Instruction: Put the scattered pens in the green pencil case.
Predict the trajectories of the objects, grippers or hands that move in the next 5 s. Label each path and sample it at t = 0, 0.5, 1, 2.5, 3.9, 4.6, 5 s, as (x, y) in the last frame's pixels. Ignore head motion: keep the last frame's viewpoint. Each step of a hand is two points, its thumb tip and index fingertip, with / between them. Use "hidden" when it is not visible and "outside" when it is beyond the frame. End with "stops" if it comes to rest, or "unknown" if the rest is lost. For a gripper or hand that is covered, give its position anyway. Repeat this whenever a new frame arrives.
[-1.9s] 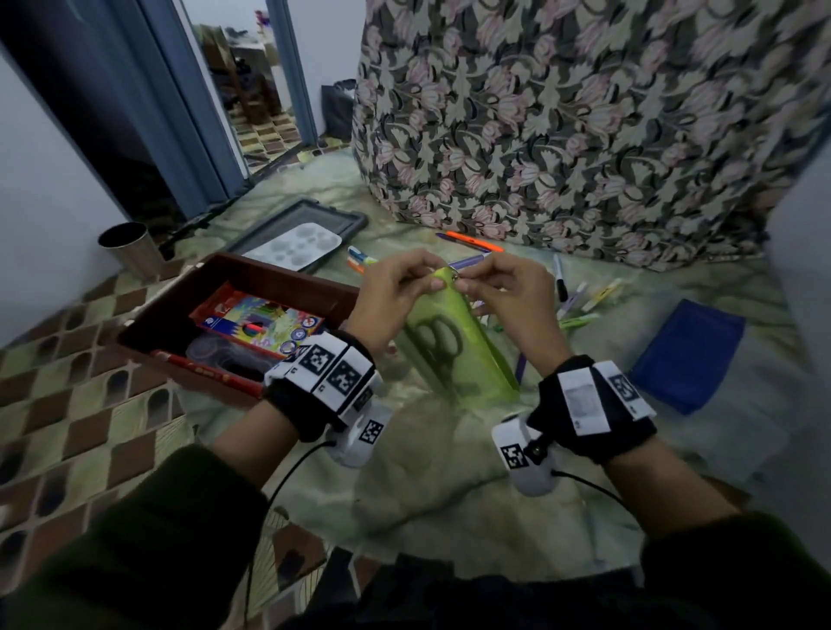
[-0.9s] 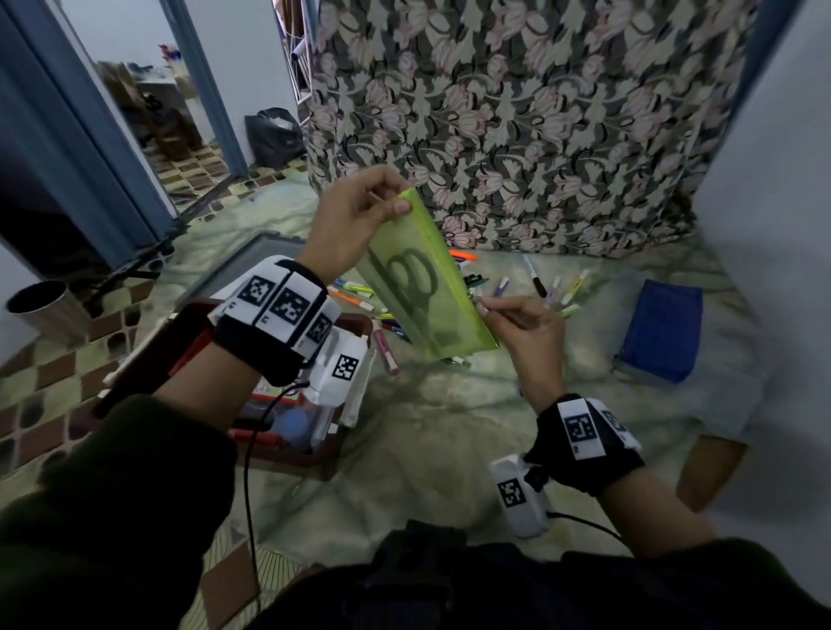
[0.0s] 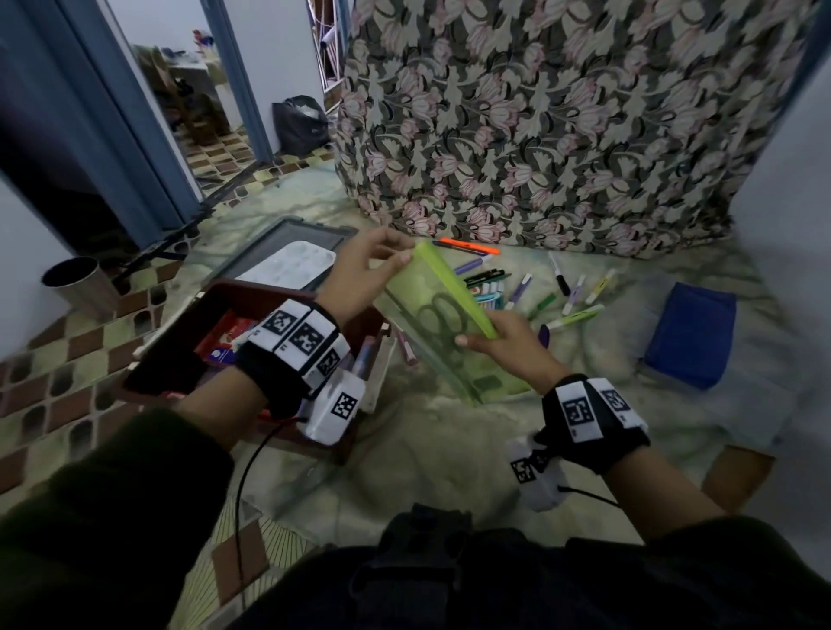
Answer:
green mesh pencil case: (444, 325) (501, 359) (589, 341) (442, 384) (448, 382) (444, 377) (472, 390)
brown plastic storage box: (240, 361) (267, 360) (431, 391) (453, 404) stops
thin blue pen: hidden hidden hidden hidden hidden (513, 255) (556, 264)
left hand: (407, 254)/(409, 243) (389, 353)/(381, 363) (550, 381)/(552, 374) (380, 354)/(395, 330) (390, 347)/(388, 338) (416, 346)/(421, 329) (496, 367)/(517, 339)
right hand: (455, 336)/(454, 325) (503, 362)/(508, 349) (587, 349)/(596, 337) (451, 366)/(451, 358) (402, 306)/(394, 305) (510, 209)/(511, 204) (563, 218)/(565, 211)

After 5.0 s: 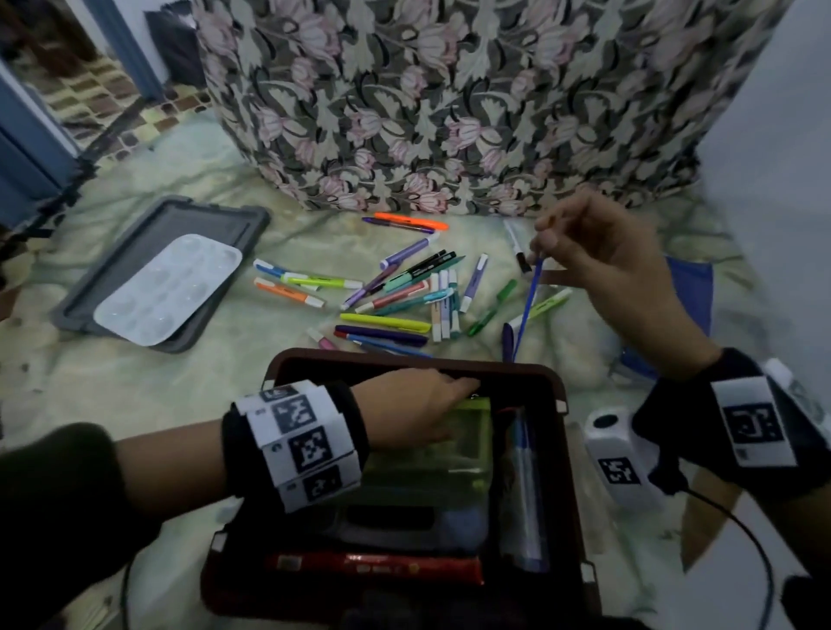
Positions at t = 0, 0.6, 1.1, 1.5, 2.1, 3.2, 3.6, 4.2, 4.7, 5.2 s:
green mesh pencil case: (428, 457) (436, 476) (419, 453) (412, 463) (385, 457) (393, 459) (381, 430) stops
thin blue pen: (528, 305) (524, 386) (515, 448) (518, 456) (516, 445) (518, 451) (510, 417) (423, 339) (452, 325) hidden
left hand: (456, 425)/(480, 376) (448, 424)/(496, 391) (471, 400)/(477, 388) (454, 397)/(466, 398) (384, 398)/(397, 399) (399, 398)/(412, 397) (323, 380)/(344, 382) (324, 389)/(339, 389) (327, 376)/(354, 380) (332, 373)/(347, 353)
right hand: (535, 232)/(540, 229) (485, 319)/(482, 311) (472, 400)/(469, 385) (470, 406)/(474, 402) (473, 396)/(473, 393) (482, 397)/(482, 396) (475, 362)/(476, 349) (451, 277)/(448, 258) (490, 256)/(483, 247) (386, 357)/(400, 353)

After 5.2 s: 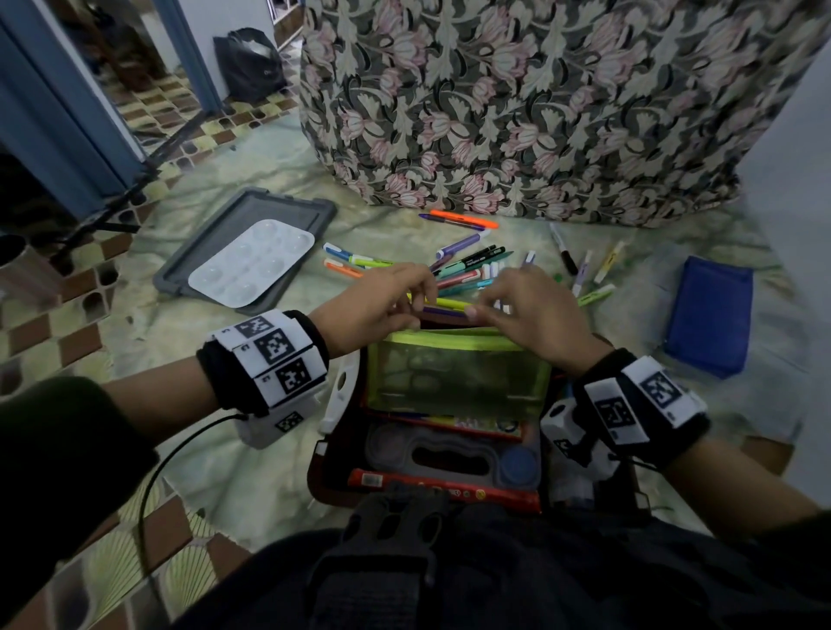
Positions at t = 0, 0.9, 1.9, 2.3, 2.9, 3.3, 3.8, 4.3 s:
green mesh pencil case: (457, 374) (462, 384) (468, 382) (461, 425) (452, 427) (450, 418) (466, 420) (220, 378)
brown plastic storage box: (470, 426) (470, 426) (470, 426) (470, 426) (470, 426) (477, 420) (481, 413) (477, 411)
left hand: (416, 323)/(431, 305) (388, 342)/(398, 341) (403, 332)/(428, 320) (391, 371)/(420, 370) (379, 379)/(404, 377) (387, 383)/(412, 367) (421, 460)/(441, 381) (396, 398)/(405, 338)
right hand: (462, 312)/(471, 314) (462, 363)/(461, 356) (556, 374)/(538, 356) (549, 412)/(521, 393) (547, 402)/(530, 392) (592, 421)/(582, 374) (603, 417)/(615, 362) (593, 420)/(615, 361)

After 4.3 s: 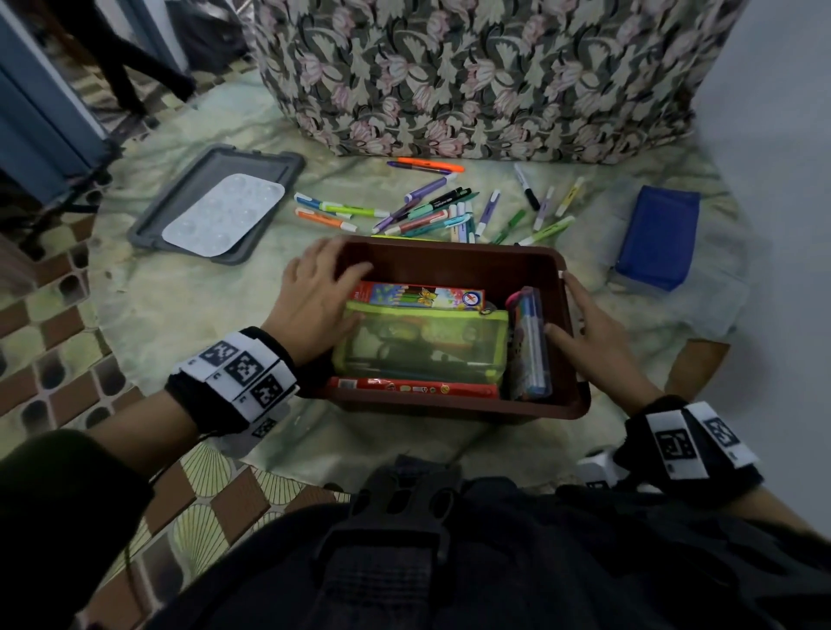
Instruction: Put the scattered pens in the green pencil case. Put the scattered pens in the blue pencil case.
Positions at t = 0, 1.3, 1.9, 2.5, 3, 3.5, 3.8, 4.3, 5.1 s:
brown plastic storage box: (444, 329) (188, 294) (425, 233) stops
blue pencil case: (658, 238) (658, 238) (658, 238) (658, 238) (657, 239) (600, 240) (581, 249) (572, 260) (606, 248)
dark purple pen: (519, 256) (519, 256) (519, 256) (519, 256) (519, 256) (519, 256) (519, 256) (517, 240) (516, 215)
left hand: (365, 314)/(371, 260) (107, 292)/(80, 246) (393, 270)/(396, 238) (605, 264)/(602, 247) (635, 258)/(624, 244) (608, 256)/(596, 244) (575, 242)/(571, 246) (555, 246)/(551, 242) (512, 228)/(505, 217)
right hand: (544, 321)/(563, 268) (292, 279)/(317, 223) (462, 266)/(456, 236) (667, 278)/(668, 257) (665, 258)/(659, 261) (608, 252)/(599, 239) (573, 258)/(566, 250) (590, 264)/(584, 240) (621, 246)/(621, 212)

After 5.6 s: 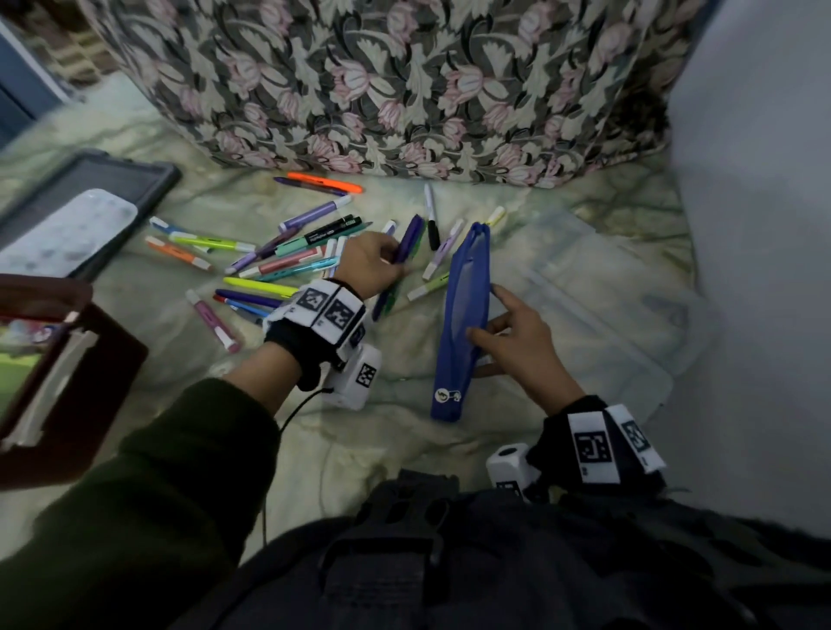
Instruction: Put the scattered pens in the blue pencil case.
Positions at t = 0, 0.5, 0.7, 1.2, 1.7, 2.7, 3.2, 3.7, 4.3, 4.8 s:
blue pencil case: (462, 321) (452, 335) (455, 344) (473, 314) (466, 305) (446, 318) (424, 311) (400, 319) (403, 315) (416, 288)
dark purple pen: (405, 247) (446, 261) (453, 277) (471, 314) (456, 314) (429, 313) (412, 316) hidden hidden hidden
green pen: (393, 288) (456, 284) (460, 283) (469, 283) (455, 283) (429, 284) (413, 289) hidden hidden hidden
white marker with black cap: (431, 217) (431, 217) (431, 217) (431, 217) (431, 212) (341, 232) (334, 245) (377, 217) (390, 253) (399, 277)
teal pen: (345, 233) (345, 233) (345, 233) (345, 233) (345, 233) (335, 237) (329, 239) (365, 202) (395, 308) (409, 281)
left hand: (408, 262)/(400, 256) (460, 285)/(443, 250) (462, 307)/(448, 253) (425, 214)/(421, 206) (430, 230)/(420, 223) (321, 249)/(312, 238) (304, 257)/(302, 247) (387, 233)/(375, 212) (369, 260)/(380, 247) (305, 194)/(315, 164)
right hand: (467, 330)/(486, 280) (462, 336)/(478, 289) (468, 339)/(481, 292) (488, 314)/(488, 277) (480, 302)/(480, 268) (453, 319)/(452, 287) (434, 307)/(422, 287) (408, 310)/(401, 287) (414, 306)/(408, 284) (430, 281)/(422, 247)

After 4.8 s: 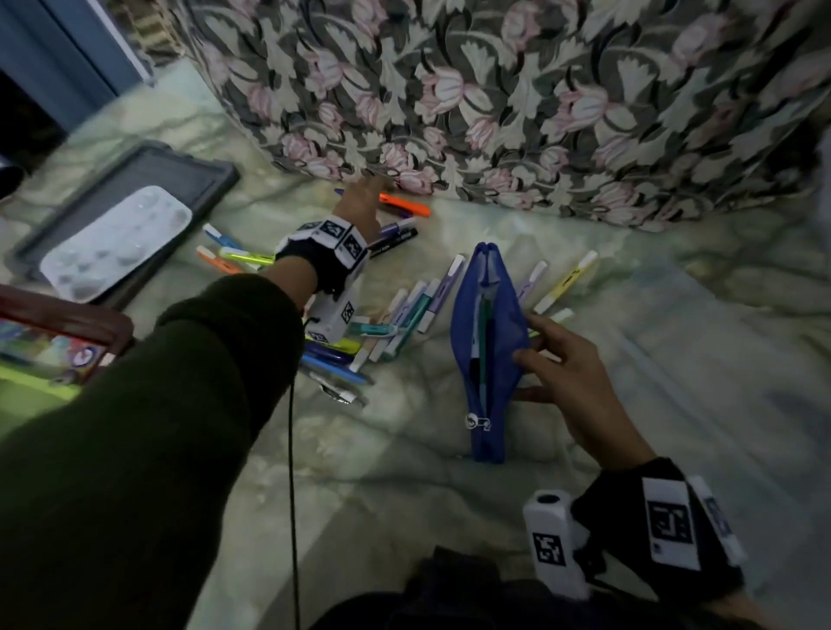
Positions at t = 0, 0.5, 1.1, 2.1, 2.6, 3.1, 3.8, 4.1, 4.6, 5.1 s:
blue pencil case: (488, 348) (471, 351) (453, 372) (460, 441) (469, 430) (460, 424) (455, 429) (462, 432) (469, 435) (475, 430)
white marker with black cap: (475, 344) (462, 348) (447, 379) hidden hidden hidden hidden hidden hidden hidden
teal pen: (486, 348) (471, 352) (459, 369) hidden hidden hidden hidden hidden hidden hidden
orange and purple pen pair: (400, 205) (397, 218) (380, 222) (459, 407) (468, 425) (465, 416) (461, 418) (467, 431) (476, 429) (473, 419)
blue and grey pen pair: (334, 378) (334, 378) (334, 378) (334, 378) (334, 378) (334, 378) (405, 345) (470, 329) (461, 420) (471, 427)
left hand: (370, 216)/(385, 181) (374, 222)/(366, 207) (353, 249)/(360, 235) (460, 413)/(445, 367) (329, 383)/(362, 365) (320, 386)/(344, 355) (424, 354)/(428, 336) (492, 314)/(474, 264) (477, 405)/(469, 350) (432, 359)/(447, 338)
right hand: (510, 349)/(509, 314) (494, 354)/(492, 316) (476, 370)/(473, 335) (484, 429)/(477, 399) (494, 426)/(487, 391) (482, 420)/(476, 380) (477, 423)/(473, 388) (482, 432)/(478, 394) (493, 429)/(486, 394) (506, 426)/(500, 393)

